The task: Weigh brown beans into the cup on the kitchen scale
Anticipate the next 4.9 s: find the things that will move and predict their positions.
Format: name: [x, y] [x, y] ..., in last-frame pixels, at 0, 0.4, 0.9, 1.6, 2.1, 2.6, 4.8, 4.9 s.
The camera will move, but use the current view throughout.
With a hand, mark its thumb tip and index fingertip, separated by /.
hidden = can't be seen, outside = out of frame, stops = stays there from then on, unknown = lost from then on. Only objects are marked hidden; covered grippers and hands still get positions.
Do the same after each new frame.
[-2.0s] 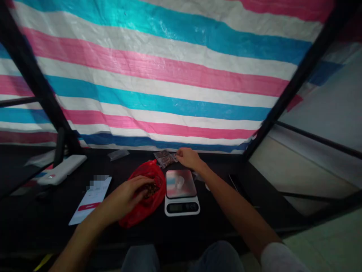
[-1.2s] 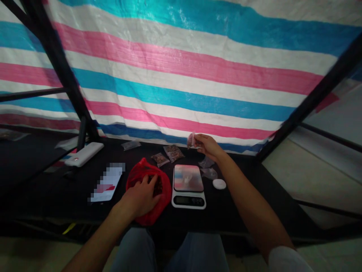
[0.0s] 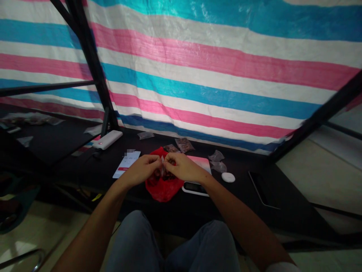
red plastic bag of brown beans: [164, 181] [164, 181] [164, 181] [164, 181] [164, 181] [164, 181] [157, 176] [158, 175]
small clear bean pouch: [163, 167] [163, 163] [162, 157] [162, 164] [160, 165] [174, 157] [206, 148] [206, 148]
left hand: [164, 163]/[162, 172] [166, 169]/[163, 161] [167, 162]/[165, 158] [159, 170]/[163, 161] [161, 167]/[162, 164] [178, 164]/[179, 152] [150, 186]/[157, 164] [151, 190]/[156, 164]
right hand: [163, 164]/[165, 168] [166, 161]/[170, 166] [176, 154]/[176, 158] [203, 164]/[203, 168] [197, 160]/[197, 164] [187, 158]/[182, 157] [173, 179]/[172, 171] [176, 184]/[172, 171]

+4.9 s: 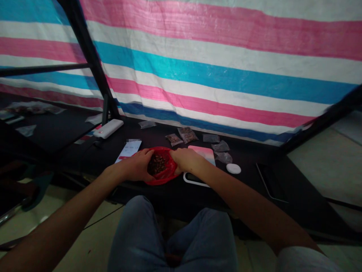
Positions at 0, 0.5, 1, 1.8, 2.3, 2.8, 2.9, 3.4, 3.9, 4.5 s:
red plastic bag of brown beans: [159, 165] [161, 165] [163, 167] [162, 165] [167, 163] [162, 165] stops
small clear bean pouch: [174, 139] [174, 139] [174, 139] [172, 138] [173, 127] [162, 146] [162, 146] [168, 151] [166, 155] [164, 151]
left hand: [152, 179]/[157, 154] [154, 175]/[161, 153] [159, 180]/[161, 153] [174, 170]/[175, 153] [175, 152]/[173, 147] [168, 136]/[164, 146] [168, 138]/[165, 148] [169, 145]/[163, 154] [169, 153]/[162, 159] [172, 157]/[171, 149]
right hand: [177, 174]/[174, 161] [176, 159]/[171, 154] [175, 177]/[163, 159] [178, 144]/[178, 143] [181, 124]/[181, 131] [163, 145]/[166, 147] [162, 145]/[166, 147] [168, 148]/[171, 154] [169, 154]/[173, 159] [172, 148]/[174, 154]

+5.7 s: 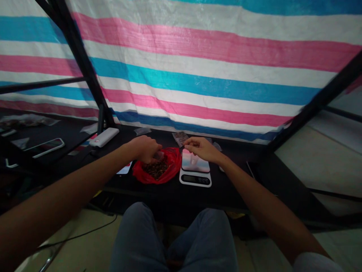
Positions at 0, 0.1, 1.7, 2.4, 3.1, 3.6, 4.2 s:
small clear bean pouch: [157, 156] [157, 157] [204, 132] [213, 144] [211, 133] [157, 140] [173, 139]
small clear bean pouch: [180, 138] [180, 138] [186, 137] [183, 136] [158, 132] [148, 135] [155, 138]
left hand: [157, 160]/[156, 153] [157, 161]/[157, 153] [192, 134]/[188, 130] [182, 144]/[179, 143] [159, 133]/[156, 133] [154, 137]/[151, 136] [161, 138]/[157, 138]
right hand: [185, 147]/[183, 148] [187, 148]/[186, 148] [212, 136]/[211, 139] [224, 146]/[223, 150] [215, 135]/[217, 140] [160, 147]/[162, 151] [170, 147]/[173, 150]

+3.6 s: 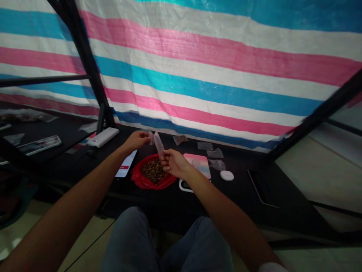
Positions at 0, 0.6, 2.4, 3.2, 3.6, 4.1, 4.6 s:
small clear bean pouch: [158, 144] [175, 143] [214, 154] stops
small clear bean pouch: [150, 138] [157, 141] [175, 149] [176, 157] [172, 158] [166, 154] [160, 155]
left hand: [155, 140]/[152, 138] [162, 141]/[158, 141] [177, 147]/[172, 143] [182, 154]/[173, 153] [173, 157]/[168, 150] [174, 160]/[172, 146] [167, 160]/[166, 154]
right hand: [161, 151]/[163, 155] [171, 151]/[175, 154] [220, 162]/[216, 156] [173, 155]/[173, 157] [176, 159]/[178, 161] [171, 154]/[171, 155] [186, 148]/[186, 150]

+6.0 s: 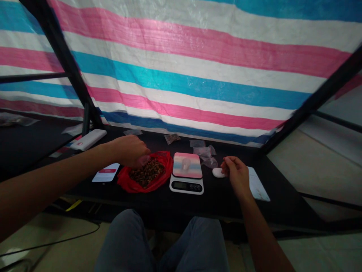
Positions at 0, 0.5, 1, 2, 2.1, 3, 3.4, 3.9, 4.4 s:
small clear bean pouch: [144, 159] [185, 139] [190, 147] stops
small clear bean pouch: [172, 138] hidden hidden [173, 173] [173, 176] [160, 181] [149, 162] [145, 161] [144, 162]
left hand: [142, 160]/[143, 159] [186, 147]/[187, 136] unknown
right hand: [225, 157]/[224, 160] [229, 170]/[225, 176] [228, 171]/[223, 179] [175, 179]/[177, 179] [169, 180]/[174, 183] [167, 178]/[168, 184] [180, 169]/[181, 178] [202, 176]/[202, 187] [207, 178]/[207, 188]

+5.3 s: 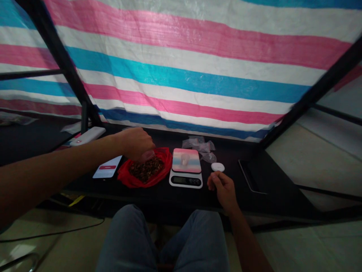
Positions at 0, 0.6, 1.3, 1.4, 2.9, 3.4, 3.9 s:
red plastic bag of brown beans: [145, 169] [145, 169] [143, 163] stops
small clear bean pouch: [147, 156] [173, 136] [173, 144] stops
left hand: [149, 153]/[144, 152] [178, 141]/[174, 133] [158, 142]/[156, 145] [156, 138]/[155, 140] [145, 170]/[149, 161] unknown
right hand: [210, 172]/[210, 184] [211, 171]/[210, 182] [212, 172]/[210, 183] [212, 172]/[210, 183] [156, 161]/[151, 160] [147, 164]/[146, 161] [151, 158]/[149, 159]

